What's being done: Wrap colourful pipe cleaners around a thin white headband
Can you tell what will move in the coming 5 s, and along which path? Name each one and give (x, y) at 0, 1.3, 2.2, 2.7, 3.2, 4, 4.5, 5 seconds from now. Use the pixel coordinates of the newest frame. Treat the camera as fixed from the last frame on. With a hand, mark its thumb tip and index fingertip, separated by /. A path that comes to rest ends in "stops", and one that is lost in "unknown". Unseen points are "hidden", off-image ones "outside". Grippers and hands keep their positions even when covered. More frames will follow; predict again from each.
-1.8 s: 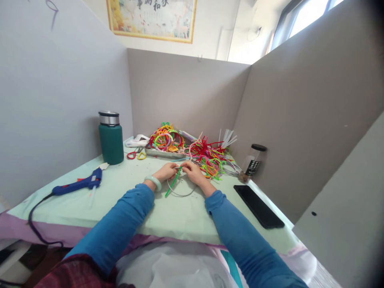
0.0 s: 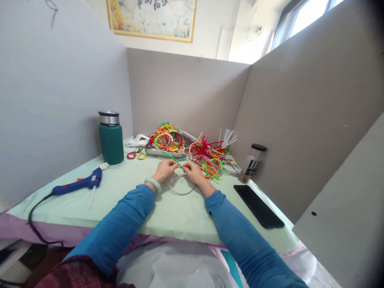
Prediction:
green pipe cleaner: (173, 158) (180, 167) (176, 180) (176, 180) (178, 180) (172, 160) (177, 157) (178, 161)
left hand: (180, 164)/(178, 168) (180, 167)/(181, 168) (181, 168)/(178, 173) (180, 173)/(180, 172) (181, 171)/(178, 172) (182, 166)/(180, 172) (179, 165)/(180, 164) (179, 167)/(182, 164)

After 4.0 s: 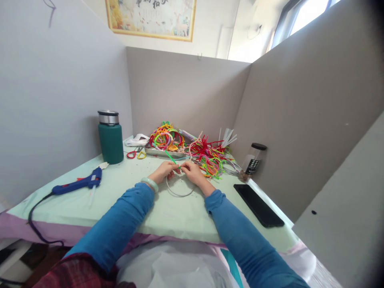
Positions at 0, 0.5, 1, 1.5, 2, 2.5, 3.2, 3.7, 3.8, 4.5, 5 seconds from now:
green pipe cleaner: (172, 159) (176, 157) (178, 161) (181, 165) (181, 161) (177, 164) (177, 171) (177, 173) (177, 174) (178, 160) (172, 157)
left hand: (181, 165)/(180, 171) (179, 164)/(179, 164) (179, 167)/(182, 164) (178, 165)/(182, 164) (177, 161)/(181, 160) (178, 159)/(179, 159) (180, 158)/(178, 164) (179, 167)/(178, 167) (179, 168)/(178, 168) (180, 164)/(177, 168) (179, 163)/(176, 170)
right hand: (182, 169)/(180, 170) (185, 166)/(184, 168) (185, 166)/(183, 168) (185, 165)/(183, 167) (185, 161)/(183, 166) (186, 160)/(184, 164) (187, 160)/(184, 162) (185, 164)/(183, 166) (185, 164)/(182, 167) (184, 165)/(182, 169) (182, 167)/(182, 171)

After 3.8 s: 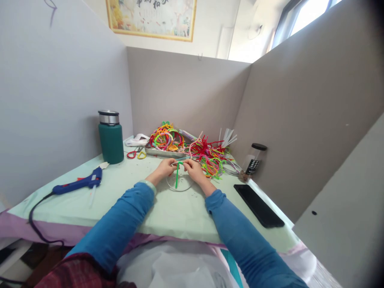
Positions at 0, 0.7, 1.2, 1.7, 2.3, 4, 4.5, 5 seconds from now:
green pipe cleaner: (178, 174) (178, 160) (172, 157) (174, 158) (171, 160) stops

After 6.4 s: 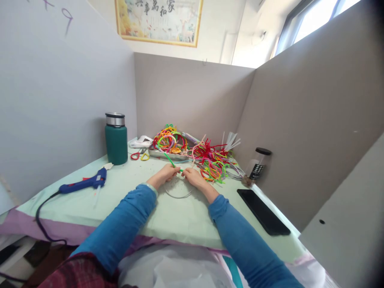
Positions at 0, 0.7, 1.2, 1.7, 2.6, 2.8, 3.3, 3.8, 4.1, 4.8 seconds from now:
green pipe cleaner: (171, 162) (171, 162) (171, 161) (173, 162) (177, 162) (178, 163) (182, 161) (182, 163) (183, 169) (182, 171)
left hand: (180, 168)/(178, 173) (182, 168)/(179, 172) (182, 169)/(177, 172) (184, 170)/(178, 174) (182, 167)/(180, 172) (182, 168)/(177, 174) (181, 166)/(180, 166) (180, 169)/(184, 168) stops

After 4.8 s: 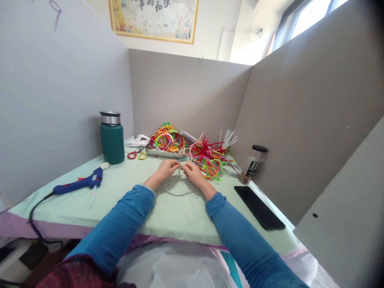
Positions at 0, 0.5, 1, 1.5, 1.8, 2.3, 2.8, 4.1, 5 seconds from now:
green pipe cleaner: (179, 170) (176, 171) (178, 175) (176, 176) (180, 177) (181, 171) (176, 159) (180, 166) (180, 168)

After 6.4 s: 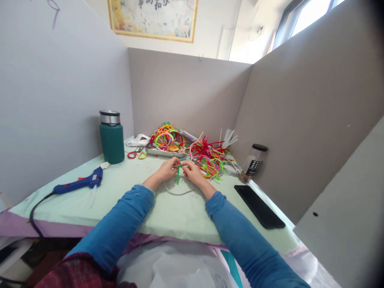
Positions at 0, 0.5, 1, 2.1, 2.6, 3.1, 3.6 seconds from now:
green pipe cleaner: (178, 174) (181, 175) (181, 168) (180, 160) (180, 160) (181, 166) (181, 165)

